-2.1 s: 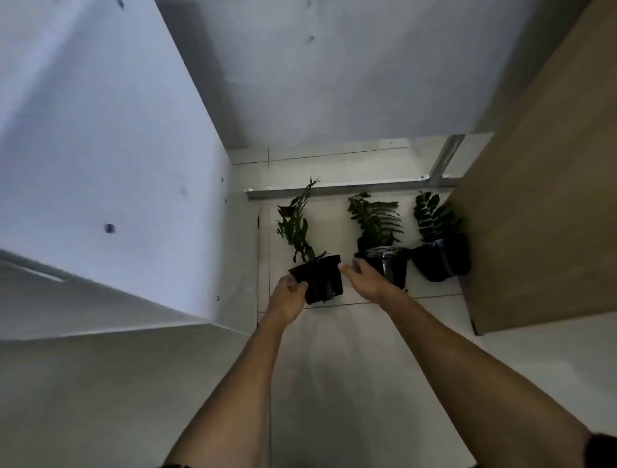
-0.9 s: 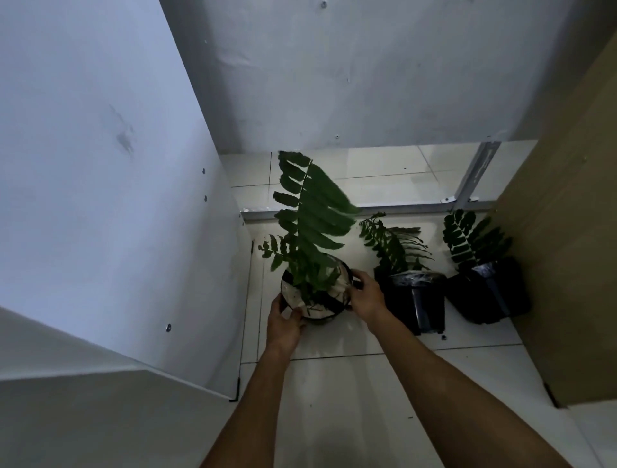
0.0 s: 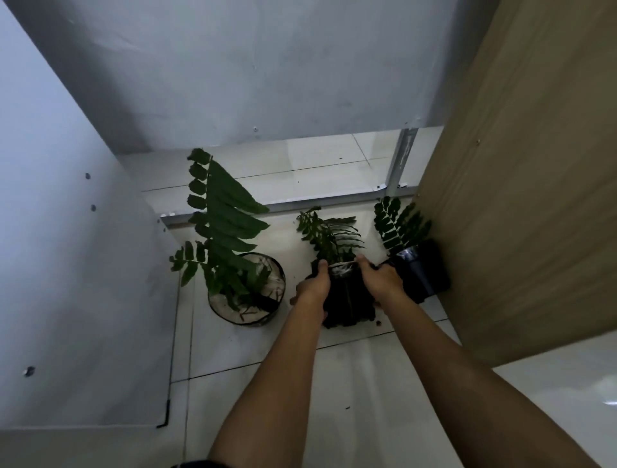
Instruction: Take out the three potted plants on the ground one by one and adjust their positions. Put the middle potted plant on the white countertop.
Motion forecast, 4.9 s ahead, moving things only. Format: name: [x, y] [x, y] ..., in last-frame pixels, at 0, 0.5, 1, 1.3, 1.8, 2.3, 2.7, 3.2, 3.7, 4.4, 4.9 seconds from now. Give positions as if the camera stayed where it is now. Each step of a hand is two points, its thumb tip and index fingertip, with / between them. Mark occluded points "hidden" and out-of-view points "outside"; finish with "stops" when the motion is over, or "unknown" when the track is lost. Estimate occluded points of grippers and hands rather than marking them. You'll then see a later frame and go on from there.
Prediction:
potted fern with two tall fronds: [344, 275] [338, 276] [336, 267] [335, 262] [335, 262] [335, 262] [335, 262] [335, 262] [334, 265] [361, 253] hidden
small fern in black-covered pot: [415, 260] [415, 260] [415, 260] [415, 260] [404, 264] [420, 279] stops
left hand: [323, 253]/[320, 283] [325, 278]/[327, 279] [321, 287]/[310, 273] [319, 304]/[313, 295] [396, 264]/[402, 278] [408, 281]/[410, 282] [396, 296]/[382, 281] [344, 323]/[335, 314] [318, 285]/[311, 279] [327, 290]/[318, 278] unknown
right hand: [357, 252]/[374, 269] [363, 264]/[361, 275] [364, 279]/[367, 265] [376, 276]/[377, 272] [417, 240]/[425, 234] [443, 270]/[450, 273] [428, 305]/[453, 312] [384, 312]/[385, 317] [350, 282]/[347, 288] [423, 295]/[415, 302] unknown

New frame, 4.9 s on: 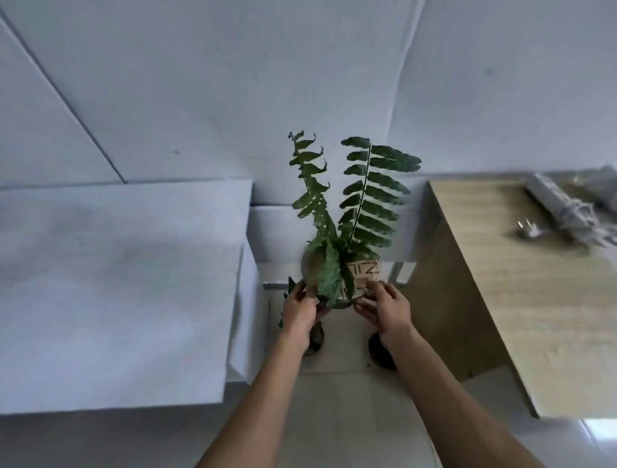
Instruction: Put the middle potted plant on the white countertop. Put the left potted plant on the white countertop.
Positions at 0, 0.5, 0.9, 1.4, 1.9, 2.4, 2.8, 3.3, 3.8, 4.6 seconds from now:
potted fern with one broad frond: [310, 336] [310, 336] [310, 336] [310, 336] [310, 336] [310, 336] [303, 332] [322, 333] [332, 286] [66, 231]
potted fern with two tall fronds: [340, 264] [207, 189] [178, 187] stops
left hand: [320, 279]/[318, 277] [180, 201]/[185, 202] [155, 202]/[159, 201] [171, 226]/[178, 230] [282, 316]/[286, 316] [293, 358]/[292, 359] [296, 346]/[296, 347] [314, 351]/[311, 350] [318, 309]/[313, 308] [76, 258]/[93, 263]
right hand: [370, 284]/[369, 283] [235, 199]/[237, 203] [200, 195]/[203, 200] [233, 211]/[237, 219] [324, 304]/[324, 308] [325, 347]/[327, 350] [315, 341]/[316, 341] [337, 343]/[337, 344] [359, 307]/[357, 305] [143, 231]/[151, 237]

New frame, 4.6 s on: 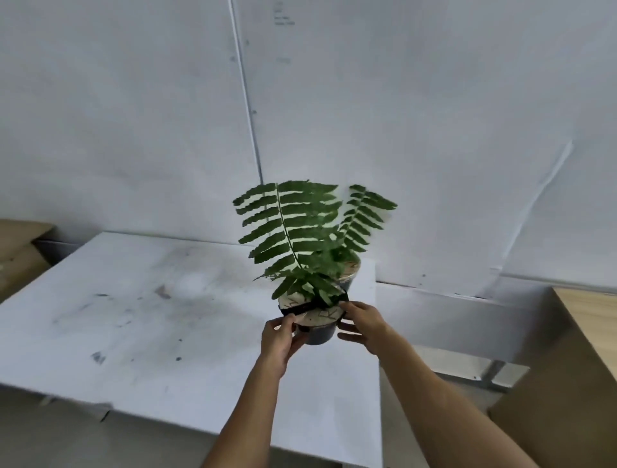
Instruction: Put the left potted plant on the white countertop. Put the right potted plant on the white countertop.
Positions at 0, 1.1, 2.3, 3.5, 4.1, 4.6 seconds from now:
potted fern with one broad frond: [310, 299] [212, 242] stops
small fern in black-covered pot: [495, 466] [495, 466] [495, 466] [495, 466] [487, 465] [492, 450]
left hand: [294, 316]/[295, 321] [206, 262]/[210, 266] [356, 344]/[355, 323] [469, 467]/[458, 445] [469, 465]/[464, 460] [477, 456]/[469, 450]
right hand: [339, 304]/[337, 308] [231, 259]/[237, 259] [377, 355]/[400, 347] outside outside outside

